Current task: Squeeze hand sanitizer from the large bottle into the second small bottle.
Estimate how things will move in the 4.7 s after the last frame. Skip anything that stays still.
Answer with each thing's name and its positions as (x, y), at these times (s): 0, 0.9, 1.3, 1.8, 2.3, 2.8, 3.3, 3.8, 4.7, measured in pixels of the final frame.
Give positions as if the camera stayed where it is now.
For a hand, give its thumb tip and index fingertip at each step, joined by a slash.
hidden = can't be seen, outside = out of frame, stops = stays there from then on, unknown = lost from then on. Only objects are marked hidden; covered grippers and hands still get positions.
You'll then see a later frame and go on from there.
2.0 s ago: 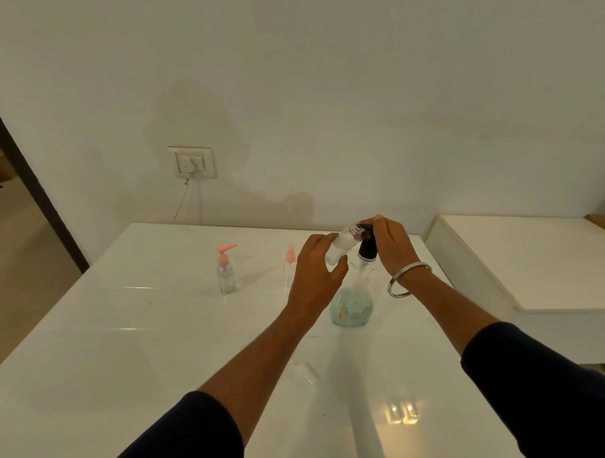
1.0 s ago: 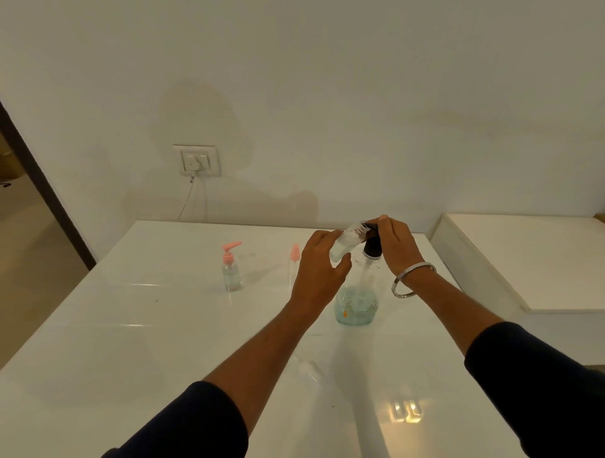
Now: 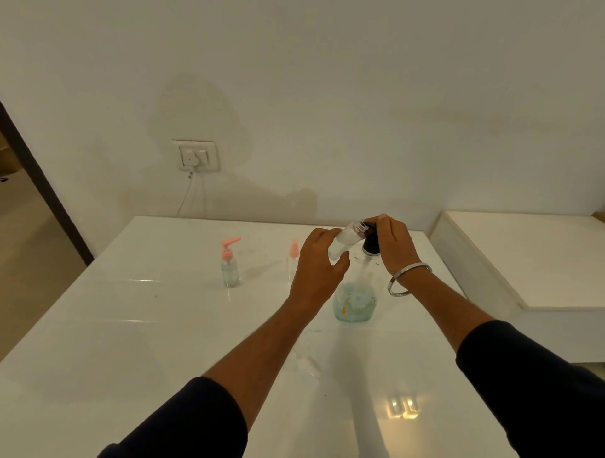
small clear plastic bottle: (347, 241) (348, 239) (347, 239) (347, 238) (347, 238) (348, 242) (349, 240) (347, 240) (314, 287)
left hand: (349, 251)/(344, 229) (352, 248)/(343, 227) (348, 250)/(344, 230) (350, 248)/(344, 227) (349, 247)/(345, 227) (350, 250)/(345, 230) (349, 249)/(344, 230) (353, 251)/(346, 232) (324, 301)/(312, 281)
right hand: (383, 217)/(361, 223) (383, 212)/(364, 219) (383, 215)/(362, 220) (381, 213)/(363, 221) (382, 212)/(362, 218) (384, 218)/(362, 222) (383, 216)/(362, 220) (382, 207)/(362, 217) (385, 278)/(387, 256)

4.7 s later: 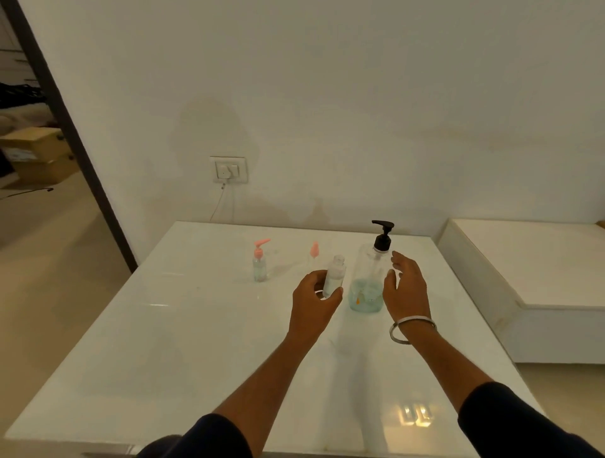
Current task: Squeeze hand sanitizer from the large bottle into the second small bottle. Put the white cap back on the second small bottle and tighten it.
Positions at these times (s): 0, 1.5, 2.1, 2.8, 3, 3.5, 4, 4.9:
small clear plastic bottle: (334, 278) (289, 328) stops
white spray cap with dip tube: hidden (334, 323) (332, 304) (326, 301) (322, 299) (299, 303) (288, 307) (287, 307)
left hand: (342, 289)/(332, 273) (296, 332)/(289, 322) stops
right hand: (391, 271)/(393, 254) (331, 322)/(335, 311) (330, 309)/(329, 297) (327, 306)/(322, 295) (325, 304)/(318, 296) (303, 302)/(295, 298) (287, 307)/(286, 300) (281, 311)/(289, 303)

